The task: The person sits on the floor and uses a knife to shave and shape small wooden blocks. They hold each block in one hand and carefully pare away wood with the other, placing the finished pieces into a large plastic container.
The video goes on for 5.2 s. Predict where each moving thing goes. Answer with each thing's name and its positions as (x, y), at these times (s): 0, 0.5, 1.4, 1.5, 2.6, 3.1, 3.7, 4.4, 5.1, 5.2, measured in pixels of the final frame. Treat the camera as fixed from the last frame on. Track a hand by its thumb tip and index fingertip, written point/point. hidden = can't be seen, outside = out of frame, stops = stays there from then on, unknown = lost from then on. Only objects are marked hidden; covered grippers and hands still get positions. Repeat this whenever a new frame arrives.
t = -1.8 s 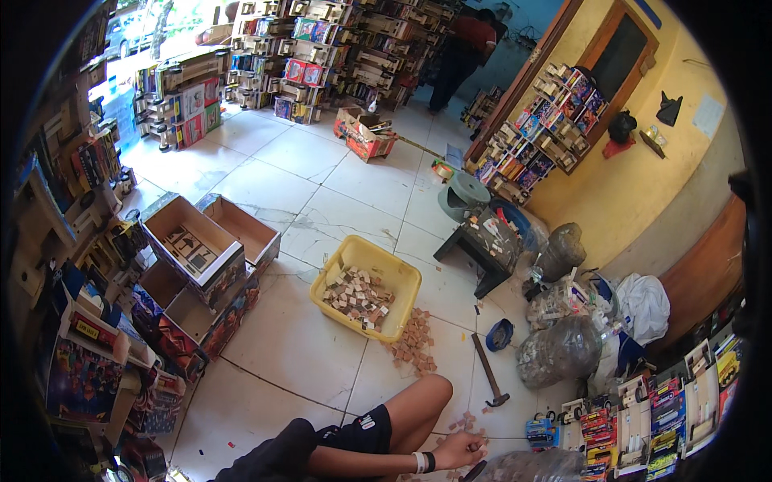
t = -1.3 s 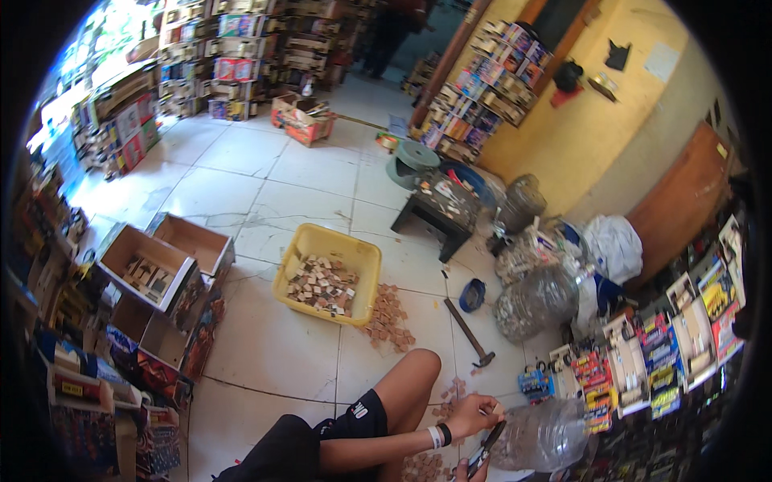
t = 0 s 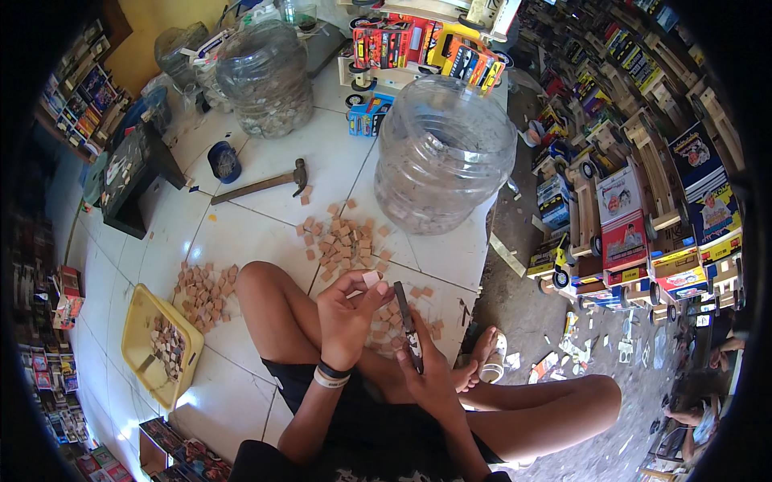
metal pliers: (410, 330) (409, 332) (413, 360) (415, 360) (407, 355) (421, 357) (420, 356) (406, 355) stops
small square wooden piece: (372, 278) (367, 277) (370, 283) (370, 285) (387, 307) (360, 286) (377, 305) (388, 309) stops
left hand: (381, 285)/(377, 276) (380, 284)/(377, 274) (368, 292)/(370, 283) (366, 291)/(368, 282) (383, 316)/(383, 303) (359, 291)/(358, 280) (375, 312)/(373, 301) (383, 312)/(383, 302) stops
right hand: (400, 350)/(416, 309) (397, 352)/(413, 311) (402, 377)/(400, 351) (403, 376)/(403, 352) (398, 376)/(389, 365) (407, 366)/(416, 351) (406, 367)/(415, 349) (393, 370)/(403, 350) stops

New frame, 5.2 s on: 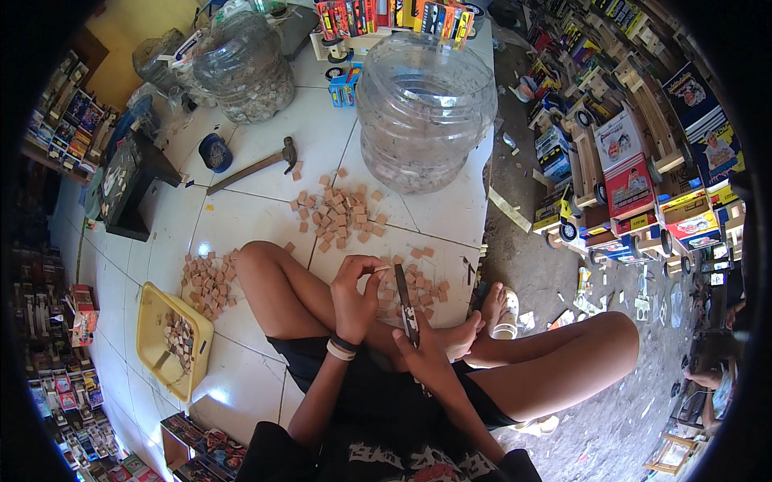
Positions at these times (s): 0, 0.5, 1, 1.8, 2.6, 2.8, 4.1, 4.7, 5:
metal pliers: (408, 316) (407, 314) (405, 314) (394, 305) (405, 307) (411, 311) (418, 320) stops
small square wooden piece: (382, 269) (384, 264) (382, 266) (368, 258) (368, 252) (371, 260) (397, 263) (401, 273) (398, 275)
left hand: (378, 274)/(378, 263) (385, 267)/(387, 257) (382, 268)/(385, 259) (363, 257)/(366, 250) (366, 250)/(371, 255) (372, 260)/(374, 261) (392, 268)/(396, 266) (399, 278)/(403, 272) (397, 280)/(401, 275)
right hand: (396, 331)/(407, 309) (391, 332)/(394, 319) (392, 335)/(403, 314) (389, 322)/(402, 293) (395, 325)/(407, 300) (401, 327)/(411, 298) (407, 336)/(407, 317) (408, 338)/(406, 323) (406, 339)/(399, 331)

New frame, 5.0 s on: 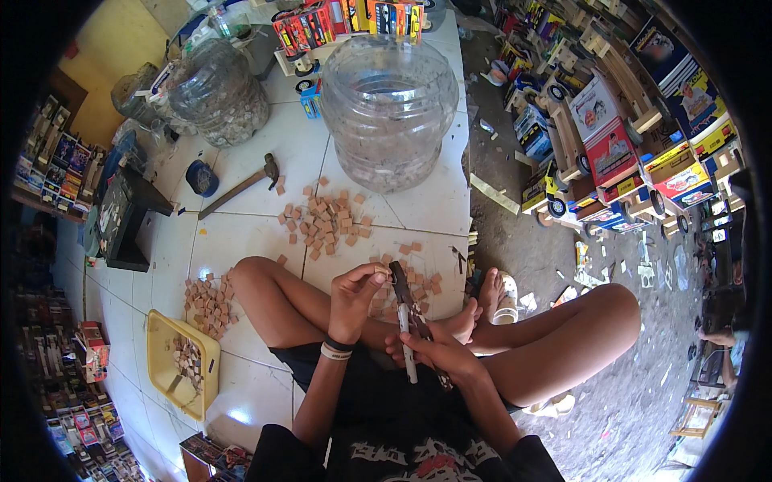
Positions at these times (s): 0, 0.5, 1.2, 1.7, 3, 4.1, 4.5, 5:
metal pliers: (409, 315) (407, 315) (430, 306) (432, 307) (412, 310) (407, 313) (406, 303) (409, 301)
small square wooden piece: hidden hidden hidden hidden (383, 269) (386, 265) (377, 263) (362, 259)
left hand: (384, 277)/(388, 272) (387, 275)/(391, 270) (288, 250)/(281, 249) (306, 226)/(297, 219) (387, 274)/(382, 266) (384, 265)/(382, 256) (376, 262)/(374, 253) (362, 256)/(363, 250)
right hand: (400, 334)/(395, 328) (389, 332)/(387, 331) (416, 315)/(422, 302) (417, 319)/(421, 310) (401, 326)/(406, 305) (393, 335)/(396, 319) (395, 318)/(411, 290) (402, 321)/(406, 289)

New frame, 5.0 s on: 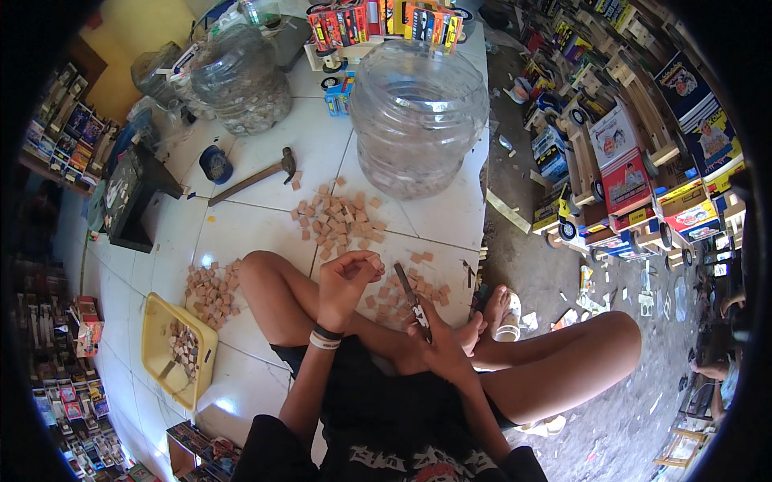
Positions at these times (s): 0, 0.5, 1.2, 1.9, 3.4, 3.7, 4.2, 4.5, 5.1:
metal pliers: (417, 311) (428, 307) (417, 318) (421, 319) (445, 284) (435, 288) (441, 295) stops
small square wooden piece: (375, 264) (388, 262) (367, 251) (400, 275) hidden hidden hidden hidden hidden
left hand: (375, 261)/(376, 255) (401, 263)/(405, 255) (367, 256)/(371, 250) (397, 277)/(402, 268) (399, 231)/(395, 229) (410, 250)/(405, 249) (401, 263)/(388, 260) (405, 263)/(392, 258) (407, 260)/(401, 254)
right hand: (409, 330)/(416, 298) (416, 326)/(424, 298) (408, 336)/(410, 320) (412, 336)/(410, 324) (439, 293)/(442, 274) (432, 299)/(433, 279) (430, 299)/(432, 280) (432, 293)/(433, 272) (435, 296)/(427, 280)

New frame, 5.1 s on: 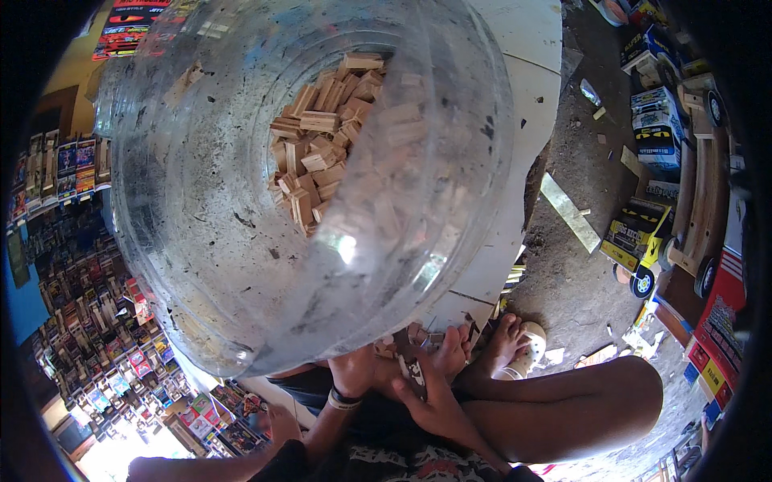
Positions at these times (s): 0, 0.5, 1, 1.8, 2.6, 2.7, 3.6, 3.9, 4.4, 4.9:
metal pliers: (413, 370) (411, 348) (429, 357) (399, 419) (386, 431) (385, 432) (370, 448) (367, 450) (398, 413) (393, 414)
small square wooden piece: hidden hidden (369, 311) (340, 373) (321, 395) (322, 394) (333, 396) (339, 393) (329, 377) (358, 388)
left hand: (373, 325)/(369, 311) (369, 322)/(372, 308) (365, 320)/(366, 302) (338, 383)/(342, 365) (320, 404)/(328, 391) (320, 403)/(328, 390) (336, 410)/(351, 393) (329, 398)/(342, 386) (324, 381)/(334, 372) (354, 393)/(360, 381)
right hand: (395, 380)/(401, 345) (414, 379)/(424, 329) (431, 375)/(440, 325) (392, 425)/(395, 397) (380, 438)/(383, 414) (380, 439)/(381, 415) (368, 468)/(365, 445) (371, 468)/(362, 447) (385, 433)/(392, 398) (381, 434)/(388, 400)

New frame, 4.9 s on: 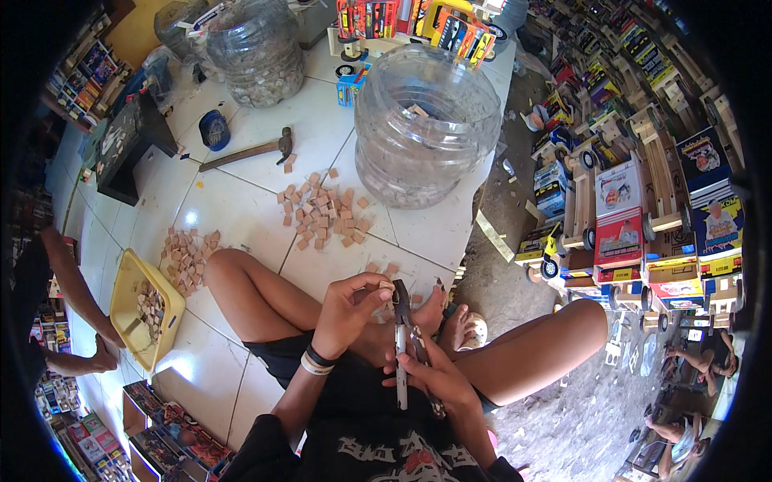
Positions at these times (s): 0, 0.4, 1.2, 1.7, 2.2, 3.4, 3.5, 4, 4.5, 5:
metal pliers: (407, 336) (402, 339) (406, 330) (407, 332) (416, 321) (443, 338) (447, 330) (437, 327) (440, 328) (414, 320)
left hand: (389, 293)/(392, 285) (388, 299)/(393, 289) (387, 293)/(393, 285) (390, 294)/(397, 285) (375, 285)/(380, 280) (325, 280)/(330, 262) (336, 278)/(341, 264) (324, 241)/(329, 222) (389, 275)/(390, 267) (385, 276)/(394, 265)
right hand: (400, 355)/(395, 333) (386, 356)/(383, 354) (400, 345)/(386, 336) (398, 346)/(390, 348) (406, 334)/(417, 322) (430, 361)/(431, 331) (430, 358)/(432, 330) (425, 364)/(426, 336) (425, 368)/(431, 330) (404, 356)/(419, 315)

